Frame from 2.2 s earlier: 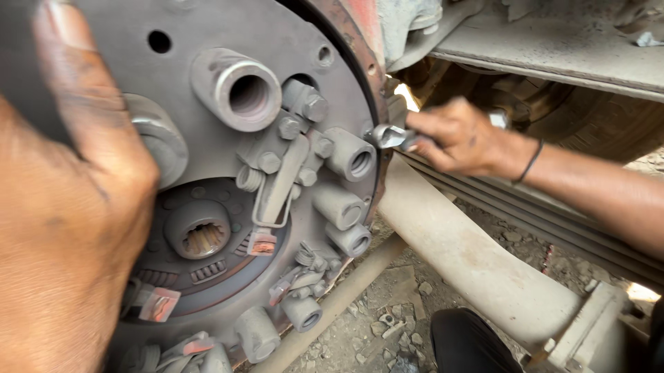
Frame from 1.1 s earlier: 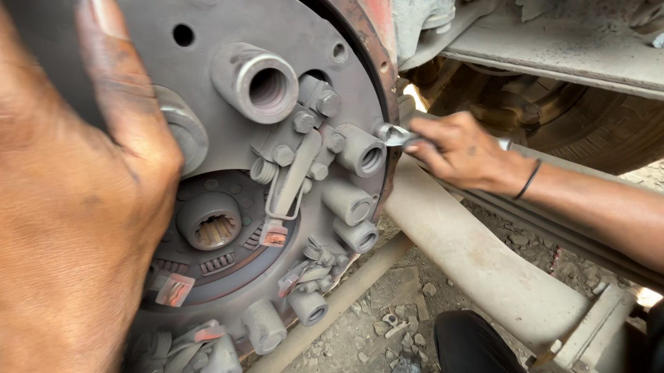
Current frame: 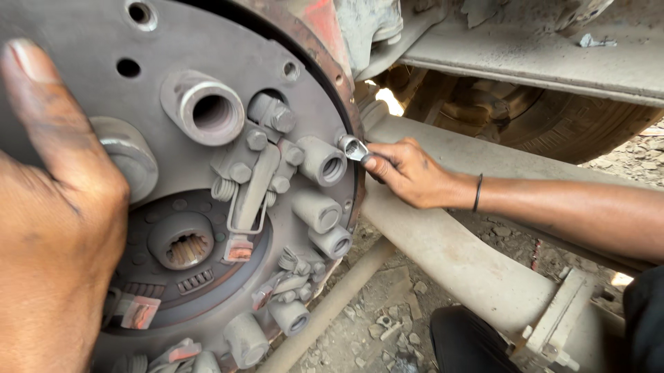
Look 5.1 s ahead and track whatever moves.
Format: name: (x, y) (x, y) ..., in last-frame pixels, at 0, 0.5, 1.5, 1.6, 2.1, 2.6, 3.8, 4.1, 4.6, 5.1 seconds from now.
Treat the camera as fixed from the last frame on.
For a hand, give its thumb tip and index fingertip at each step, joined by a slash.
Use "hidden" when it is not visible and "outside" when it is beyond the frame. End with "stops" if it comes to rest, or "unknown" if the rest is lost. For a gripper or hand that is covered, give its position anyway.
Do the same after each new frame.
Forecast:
silver ring spanner: (405, 166) (440, 135) (432, 120) (438, 127) (389, 192) (413, 166) (394, 149) (379, 205) (368, 195) (370, 194)
left hand: (37, 136)/(31, 149) (27, 146)/(16, 157) (37, 147)/(14, 150) (45, 145)/(16, 142) (42, 143)/(10, 132) (42, 154)/(2, 139) (35, 146)/outside (27, 146)/outside (34, 142)/outside (43, 140)/(19, 126)
right hand: (365, 162)/(355, 160) (362, 147)/(369, 158) (368, 136)/(373, 127) (368, 121)/(372, 123) (368, 152)/(378, 176) (360, 151)/(368, 155) (370, 147)/(388, 138) (360, 149)/(368, 166) (367, 148)/(369, 159) (370, 141)/(382, 151)

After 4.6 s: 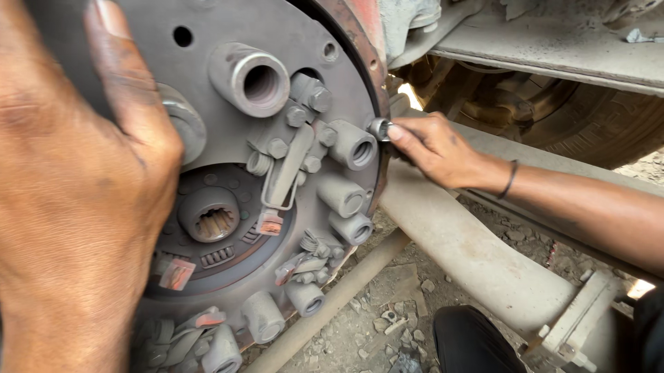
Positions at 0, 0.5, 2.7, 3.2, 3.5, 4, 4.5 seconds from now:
silver ring spanner: (427, 153) (434, 150) (465, 137) (483, 160) stops
left hand: (90, 98)/(57, 69) (96, 97)/(73, 84) (111, 110)/(117, 144) (118, 114)/(121, 139) (116, 110)/(117, 130) (115, 104)/(108, 114) (113, 99)/(100, 98)
right hand: (393, 136)/(392, 148) (396, 128)/(405, 140) (425, 130)/(443, 128) (419, 114)/(428, 106) (382, 141)/(391, 118) (386, 138)/(375, 129) (388, 147)/(380, 129)

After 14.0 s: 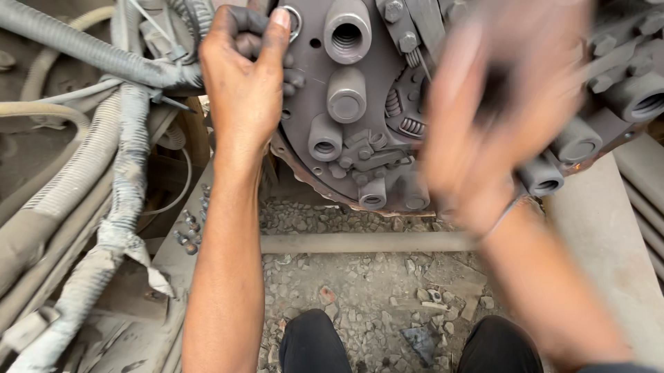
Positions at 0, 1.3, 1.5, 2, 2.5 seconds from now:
silver ring spanner: (284, 36) (309, 135) (305, 129) (429, 127) (464, 32)
left hand: (283, 16)/(274, 32) outside (292, 7)/outside (296, 34)/outside (285, 25)/outside
right hand: (390, 124)/(438, 74) (317, 202)/(305, 209) (317, 201)/(307, 211) (490, 176)/(480, 184) (557, 30)/(555, 47)

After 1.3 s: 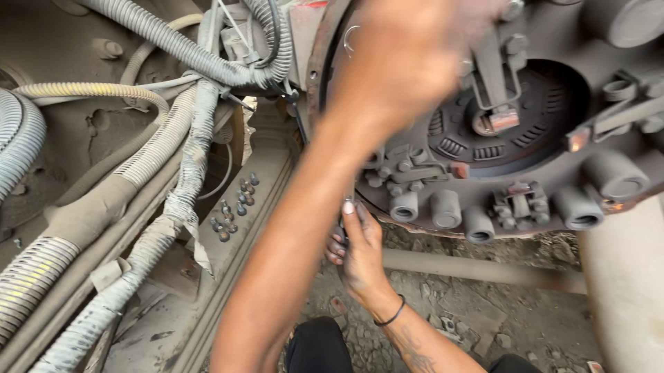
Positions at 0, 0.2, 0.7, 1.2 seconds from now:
silver ring spanner: (349, 145) (351, 138) (471, 149) (518, 64)
left hand: (427, 25)/outside (359, 28)/outside (356, 52)/outside (348, 43)/outside
right hand: (348, 209)/(336, 215) (350, 208)/(338, 217) (529, 202)/(517, 210) (613, 71)/(609, 86)

